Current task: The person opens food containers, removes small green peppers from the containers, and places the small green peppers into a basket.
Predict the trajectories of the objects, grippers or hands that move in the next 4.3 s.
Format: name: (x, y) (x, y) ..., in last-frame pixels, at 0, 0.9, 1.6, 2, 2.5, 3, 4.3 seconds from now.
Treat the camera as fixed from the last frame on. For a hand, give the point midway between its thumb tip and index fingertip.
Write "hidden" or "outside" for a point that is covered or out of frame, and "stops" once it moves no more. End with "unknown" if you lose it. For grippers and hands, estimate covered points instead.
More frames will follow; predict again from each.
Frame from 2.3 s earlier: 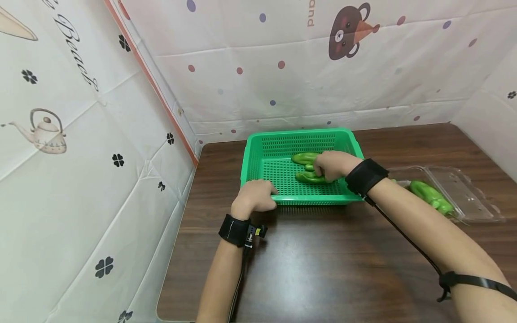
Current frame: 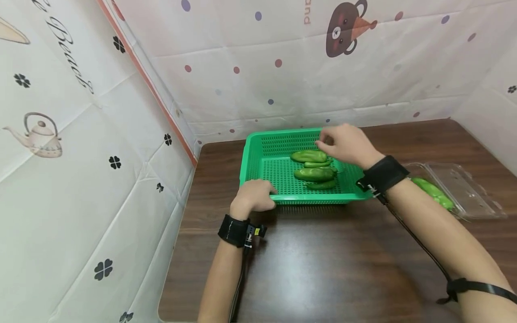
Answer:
large tapered green pepper: (432, 192) (432, 192) (424, 189) (422, 189) (420, 190) (422, 190) (418, 182)
right hand: (323, 147) (427, 186) (439, 198) (437, 198) (435, 197) (435, 200) (431, 188)

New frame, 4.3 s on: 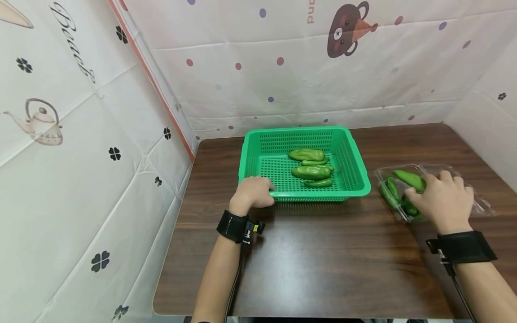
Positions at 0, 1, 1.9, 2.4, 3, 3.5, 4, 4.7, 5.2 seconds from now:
large tapered green pepper: (414, 180) (374, 147) (324, 134) (306, 144) (285, 153) (279, 157) (278, 158) stops
right hand: (424, 187) (385, 150) (330, 135) (309, 144) (289, 154) (283, 157) (281, 159) (284, 156) (280, 160)

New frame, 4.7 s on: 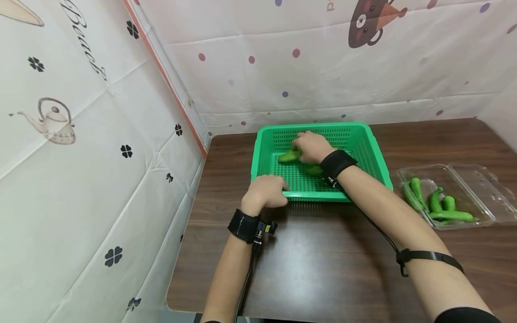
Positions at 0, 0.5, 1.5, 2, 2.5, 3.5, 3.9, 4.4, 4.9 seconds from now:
large tapered green pepper: (293, 155) (290, 158) (293, 162) (296, 167) stops
thin curved green pepper: (452, 215) (452, 215) (452, 215) (452, 215) (452, 215) (452, 215) (442, 216) stops
right hand: (298, 154) (294, 158) (299, 162) (295, 154) (342, 139) (447, 211) (444, 217) stops

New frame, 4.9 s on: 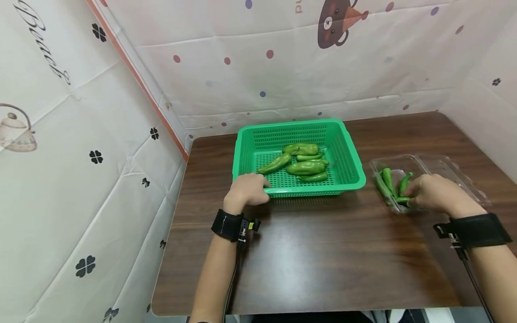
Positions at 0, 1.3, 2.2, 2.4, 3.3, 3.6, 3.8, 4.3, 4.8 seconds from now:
thin curved green pepper: (407, 200) (409, 203) (412, 203) (411, 201) (411, 200) (414, 189) (409, 169) (371, 142) (313, 147)
right hand: (411, 204) (412, 206) (415, 209) (415, 209) (415, 205) (417, 195) (416, 179) (378, 153) (323, 156)

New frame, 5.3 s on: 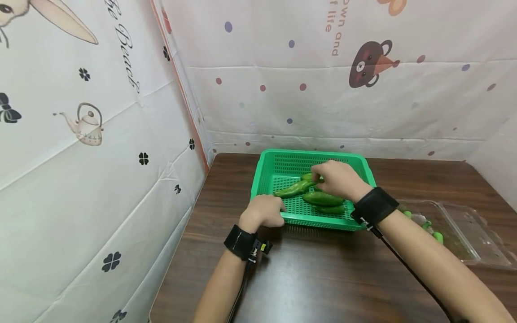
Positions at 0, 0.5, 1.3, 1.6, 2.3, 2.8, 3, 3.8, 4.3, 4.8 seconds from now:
thin curved green pepper: (313, 183) (303, 183) (293, 196) (293, 197) (294, 200) (295, 200) (295, 199) (296, 200) (299, 200) (302, 201)
right hand: (318, 185) (306, 186) (301, 190) (302, 191) (303, 192) (302, 193) (303, 193) (303, 193) (301, 198) (320, 184)

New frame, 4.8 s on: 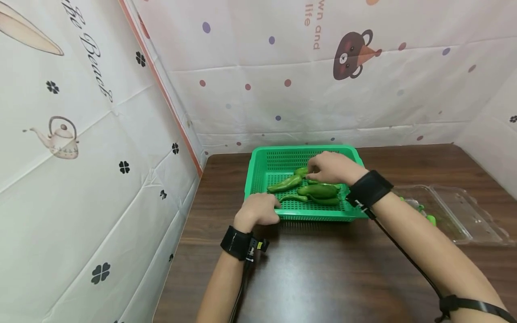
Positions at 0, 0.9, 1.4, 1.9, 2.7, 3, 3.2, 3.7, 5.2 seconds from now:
right hand: (311, 179) (385, 195) (414, 208) (411, 219) (412, 220) (412, 220) (412, 220) stops

